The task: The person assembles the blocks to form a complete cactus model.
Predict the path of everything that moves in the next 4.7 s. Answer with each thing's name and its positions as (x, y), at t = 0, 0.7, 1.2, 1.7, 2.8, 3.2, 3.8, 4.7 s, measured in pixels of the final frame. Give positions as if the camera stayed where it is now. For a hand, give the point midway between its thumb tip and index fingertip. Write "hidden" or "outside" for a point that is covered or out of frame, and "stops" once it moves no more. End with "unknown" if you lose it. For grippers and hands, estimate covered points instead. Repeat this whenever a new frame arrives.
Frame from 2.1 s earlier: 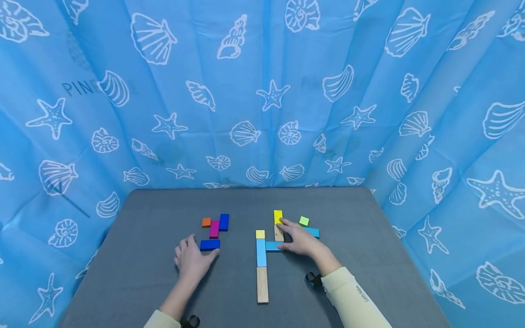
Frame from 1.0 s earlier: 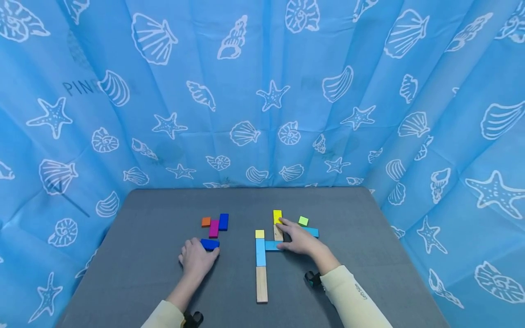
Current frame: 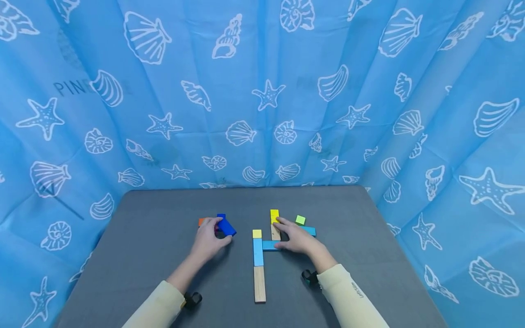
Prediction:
dark blue rectangular block: (226, 228) (246, 221) (254, 219) stops
left hand: (232, 227) (252, 220) (259, 218) (260, 219) (266, 231) unknown

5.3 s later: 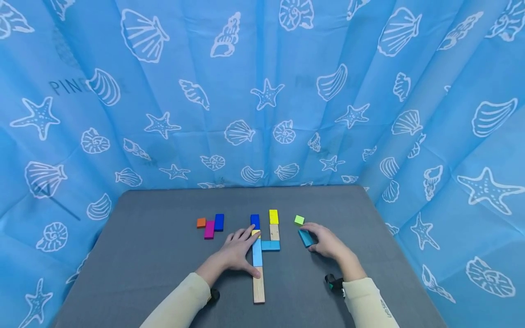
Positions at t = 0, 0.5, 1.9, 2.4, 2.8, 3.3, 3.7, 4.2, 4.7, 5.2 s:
teal rectangular block: (306, 238) (305, 235) (281, 208) (275, 202) (269, 200) (258, 202) (254, 205) stops
right hand: (310, 238) (309, 234) (284, 208) (278, 201) (272, 199) (262, 200) (258, 203) (257, 201) (264, 193) (283, 205)

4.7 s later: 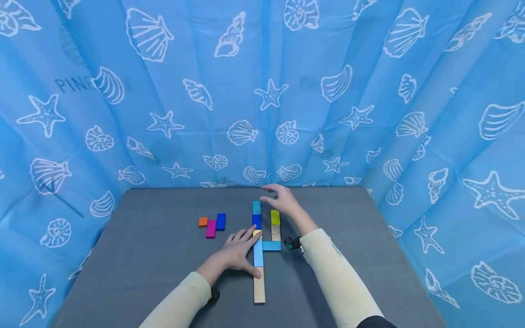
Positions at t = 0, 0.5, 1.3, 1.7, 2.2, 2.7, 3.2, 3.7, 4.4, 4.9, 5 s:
small lime green block: (300, 221) (300, 221) (300, 221) (301, 220) (299, 216) (293, 208) (283, 198) (268, 193) (257, 196) stops
right hand: (266, 193) (285, 205) (308, 220) (306, 221) (305, 217) (298, 208) (287, 198) (272, 193) (262, 196) stops

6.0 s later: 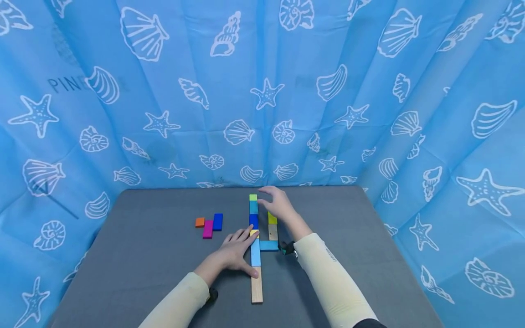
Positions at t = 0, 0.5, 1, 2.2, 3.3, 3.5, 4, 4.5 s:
dark blue rectangular block: (217, 221) (217, 221) (217, 221) hidden (224, 220) (229, 220) (239, 228) (241, 230)
right hand: (263, 195) (273, 213) (276, 230) unknown

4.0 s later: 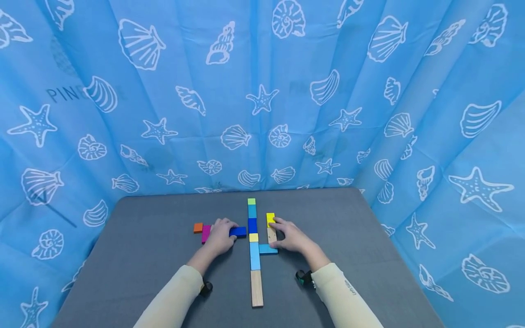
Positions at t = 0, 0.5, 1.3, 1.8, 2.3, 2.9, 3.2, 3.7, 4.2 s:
magenta rectangular block: (206, 233) (206, 233) (206, 233) (206, 233) (207, 234) (213, 232) (218, 228) (226, 221) (232, 217)
left hand: (243, 231) (245, 232) (244, 228) (224, 226) (214, 234) (217, 230) (222, 226) (232, 219) (237, 215)

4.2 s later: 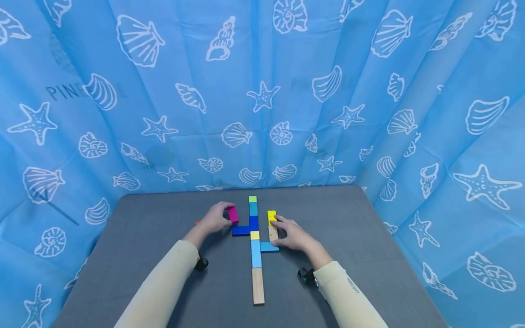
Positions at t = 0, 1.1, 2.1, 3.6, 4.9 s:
small orange block: (197, 222) (197, 222) (199, 225) (222, 208) (234, 207)
left hand: (238, 214) (236, 213) (204, 222) (229, 208) (238, 207)

